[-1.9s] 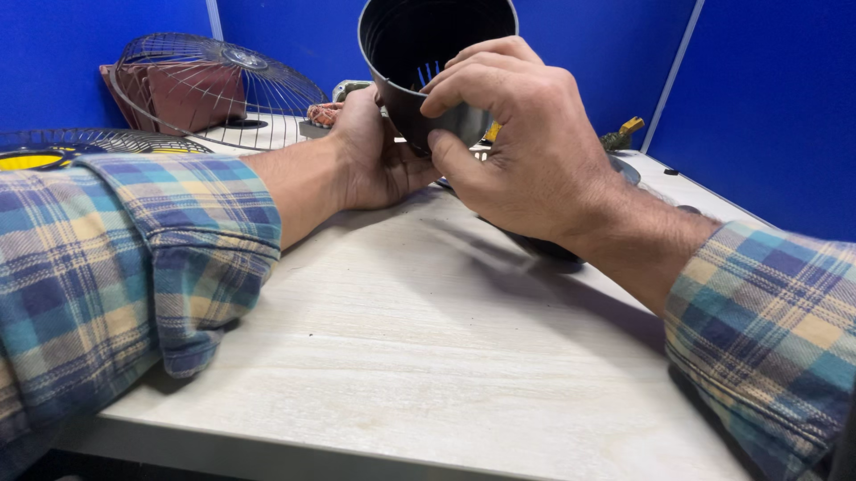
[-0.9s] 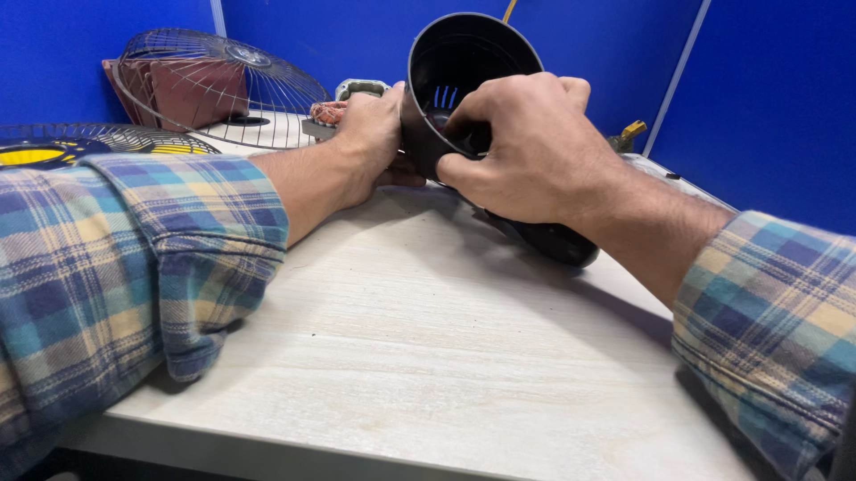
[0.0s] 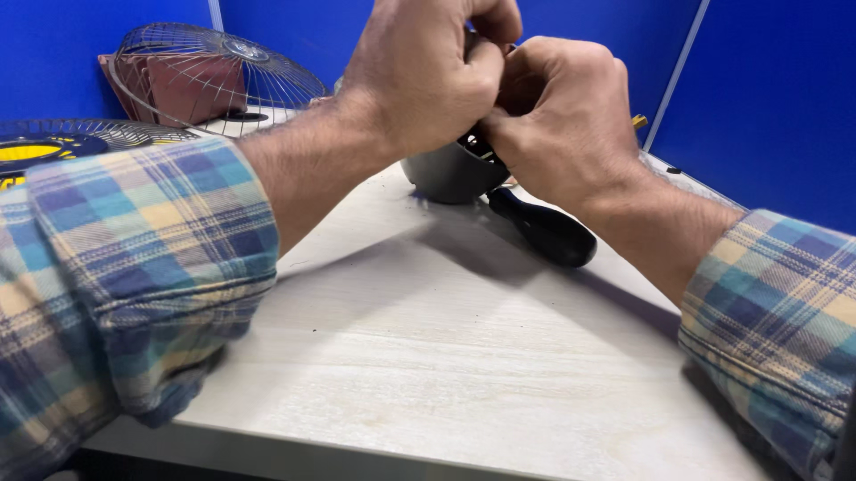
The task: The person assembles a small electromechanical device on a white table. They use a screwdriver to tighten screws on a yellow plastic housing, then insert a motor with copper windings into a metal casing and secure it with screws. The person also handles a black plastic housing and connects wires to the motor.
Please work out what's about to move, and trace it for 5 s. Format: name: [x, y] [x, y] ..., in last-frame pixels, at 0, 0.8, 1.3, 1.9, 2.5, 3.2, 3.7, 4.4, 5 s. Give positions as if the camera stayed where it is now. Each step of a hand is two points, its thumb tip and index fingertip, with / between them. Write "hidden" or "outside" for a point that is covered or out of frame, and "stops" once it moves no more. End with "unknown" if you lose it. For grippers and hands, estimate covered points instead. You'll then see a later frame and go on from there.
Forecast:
black plastic motor housing: [463, 140] [475, 103] [471, 102] [469, 107] [583, 44] [664, 113] [709, 126] stops
stator with copper windings: [311, 103] [311, 103] [311, 103] [311, 103] [311, 103] [337, 103] [375, 66] [515, 112] [487, 124]
left hand: [485, 47]/[509, 53] [454, 109]/[465, 103] [471, 100]/[461, 108] [461, 109]/[454, 118] [479, 69]/[493, 33] [371, 143]/[318, 105] [356, 18]/[373, 48] [510, 42]/[497, 95] [365, 105]/[339, 92]
right hand: [482, 106]/[489, 95] [484, 104]/[474, 97] [496, 98]/[492, 94] [506, 72]/[511, 98] [645, 47]/[635, 21] [628, 100]/[625, 99] [562, 97]/[555, 97] [500, 139]/[534, 63] [500, 150]/[519, 64]

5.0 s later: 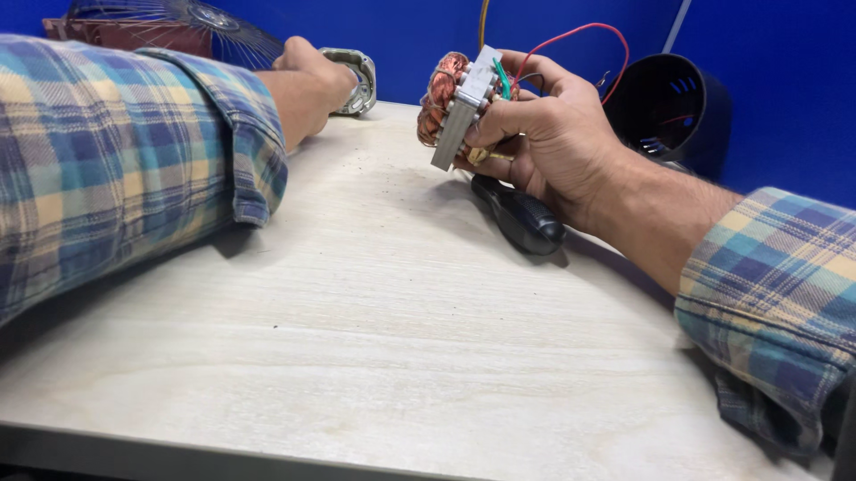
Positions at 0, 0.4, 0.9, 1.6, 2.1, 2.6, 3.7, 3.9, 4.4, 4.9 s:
stator with copper windings: [463, 110] [460, 108] [453, 120] [473, 83] [490, 103] [496, 107] [410, 152] stops
metal motor casing with rotor and shaft: [348, 81] [342, 82] [376, 105] [351, 125] [365, 123] [385, 41] [390, 37] [392, 37] [394, 28] [377, 31]
left hand: [343, 94]/[317, 81] [356, 126]/[328, 99] [377, 149]/[361, 127] [354, 160]/[335, 92] [368, 188]/[356, 104] [407, 131]/[366, 26] [417, 135]/outside [414, 124]/outside [409, 112]/outside [396, 120]/outside
right hand: [476, 137]/[495, 55] [466, 145]/[477, 71] [453, 162]/[470, 92] [504, 79]/[457, 78] [520, 83]/[472, 76] [534, 71]/[477, 80] [367, 76]/[404, 77] [365, 64]/[401, 82] [377, 42]/[405, 92] [364, 89]/[418, 50]

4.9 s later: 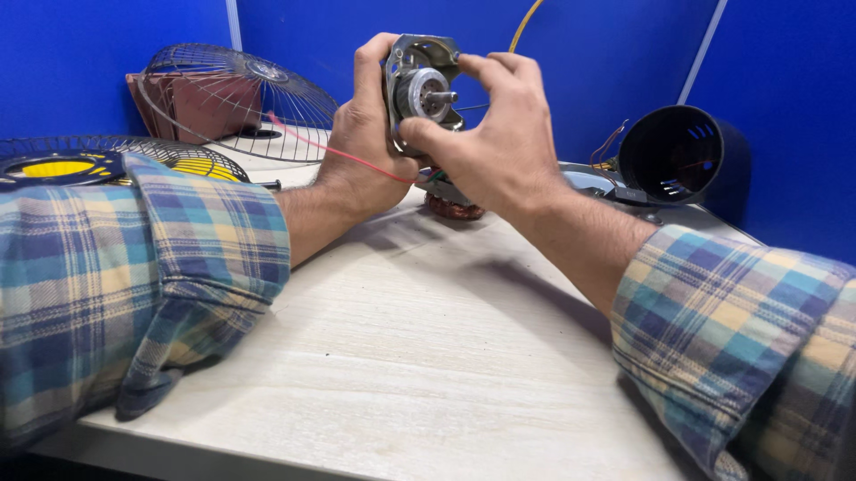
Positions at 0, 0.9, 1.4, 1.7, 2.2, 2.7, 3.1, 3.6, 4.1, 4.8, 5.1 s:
stator with copper windings: [452, 195] [452, 195] [452, 195] [452, 195] [459, 181] [458, 166] [509, 138] [491, 148] [492, 129] [456, 120] [454, 140]
metal motor casing with rotor and shaft: [423, 96] [386, 68] [399, 81] [402, 88] [404, 111] [369, 108] [370, 112] [376, 113] [378, 114] [409, 137] [415, 159]
left hand: [434, 153]/[403, 42] [421, 115]/[357, 28] [439, 140]/[373, 33] [439, 143]/[375, 39] [424, 165]/[387, 64] [396, 164]/[356, 82] [394, 167]/[354, 88] [399, 167]/[363, 89] [401, 167]/[364, 89] [441, 196]/[431, 109] [432, 208]/[439, 139]
right hand: [406, 129]/[455, 91] [400, 122]/[408, 98] [422, 114]/[417, 117] [429, 141]/[424, 140] [441, 223]/[464, 135] [438, 190]/[472, 133] [543, 104]/[494, 120] [533, 123]/[484, 117] [531, 99]/[499, 120] [449, 130]/[477, 67] [445, 156]/[463, 88]

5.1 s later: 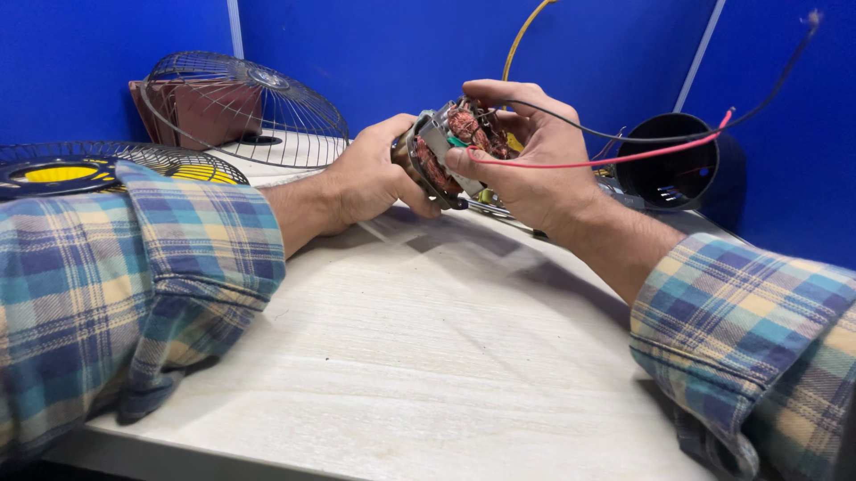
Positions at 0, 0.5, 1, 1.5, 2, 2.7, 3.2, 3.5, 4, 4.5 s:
stator with copper windings: [457, 144] [463, 158] [456, 155] [462, 142] [465, 140] [466, 140] [458, 124] [453, 132] [448, 149] [432, 155]
metal motor casing with rotor and shaft: [419, 163] [421, 167] [421, 165] [429, 166] [431, 167] [431, 166] [414, 139] [414, 147] [436, 161] [418, 168]
left hand: [435, 212]/[442, 143] [436, 215]/[437, 144] [432, 209]/[436, 145] [442, 202]/[442, 139] [439, 200]/[442, 139] [443, 204]/[448, 143] [455, 202]/[440, 110] [462, 206]/[456, 108] [438, 186]/[457, 128] [431, 118]/[453, 130]
right hand: [448, 160]/[466, 93] [450, 177]/[451, 120] [455, 165]/[471, 116] [466, 153]/[472, 95] [478, 156]/[467, 95] [471, 159]/[469, 95] [449, 170]/[481, 79] [448, 177]/[498, 82] [460, 196]/[490, 109] [448, 204]/[472, 116]

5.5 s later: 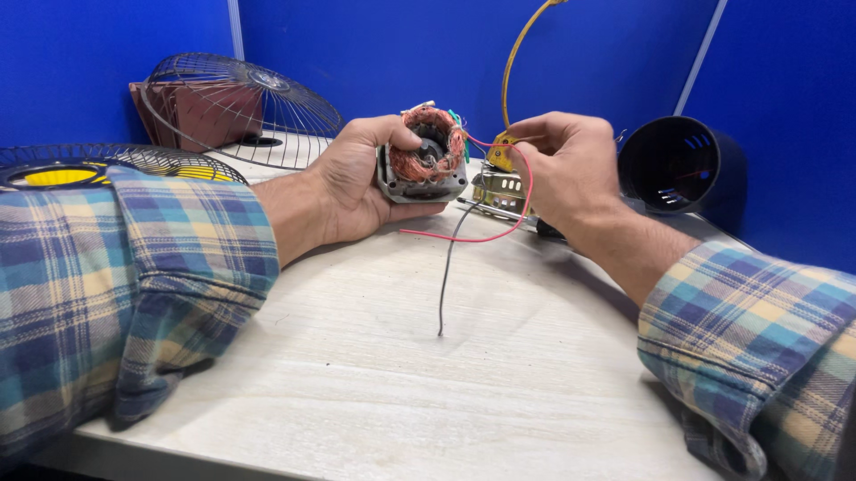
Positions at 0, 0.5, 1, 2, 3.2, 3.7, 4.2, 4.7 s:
stator with copper windings: [425, 151] [412, 154] [414, 151] [410, 165] [417, 192] hidden hidden hidden
metal motor casing with rotor and shaft: [417, 167] [408, 167] [409, 165] [407, 188] [420, 200] hidden hidden hidden
brass-coloured perforated motor end cap: [500, 190] [506, 164] [531, 102] [460, 133] [442, 146] [426, 167] [430, 158] [423, 154]
left hand: [416, 141]/[440, 134] [403, 140]/[431, 130] [409, 126]/[429, 127] [397, 107]/[435, 139] [394, 106]/[430, 138] [416, 81]/[456, 138] [445, 118]/[449, 140] [435, 115]/[438, 140]
right hand: [516, 151]/[510, 137] [519, 154]/[518, 159] [576, 76]/[564, 94] [500, 73]/[486, 84] [474, 129]/[471, 135] [437, 168]/[447, 136] [453, 142]/[437, 145] [570, 190]/[559, 187]

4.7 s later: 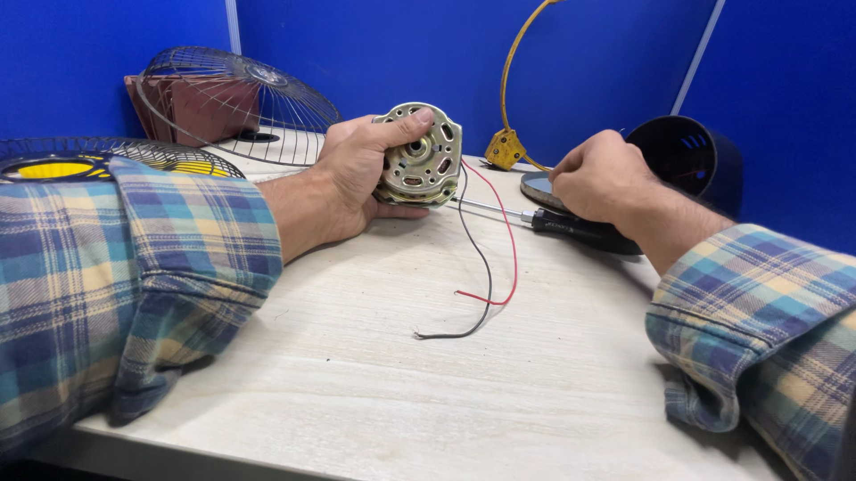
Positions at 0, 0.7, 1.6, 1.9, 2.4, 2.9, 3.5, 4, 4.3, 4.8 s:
stator with copper windings: hidden hidden [436, 171] [455, 172] [440, 164] stops
metal motor casing with rotor and shaft: hidden hidden hidden [468, 168] [459, 152] stops
brass-coloured perforated motor end cap: [419, 151] [418, 153] [436, 169] [425, 174] [409, 163] hidden hidden hidden hidden hidden
small metal screw: hidden [491, 165] [488, 167] [485, 165] [481, 172] [458, 170] [453, 166] [454, 160] [452, 158] [451, 153]
left hand: [431, 112]/[434, 137] [423, 105]/[437, 139] [447, 137]/[443, 137] [428, 145]/[433, 119] [382, 144]/[378, 121] [452, 165]/[456, 168] [456, 156]/[445, 181] [442, 147]/[441, 163] [448, 149]/[447, 161] [451, 137]/[445, 172]
right hand: [565, 189]/[554, 185] [508, 167]/[506, 168] [499, 185]/[495, 172] [500, 183]/[492, 176] [490, 185]/[486, 174] [462, 171]/[471, 160] [457, 169]/[470, 160] [463, 144]/[457, 161] stops

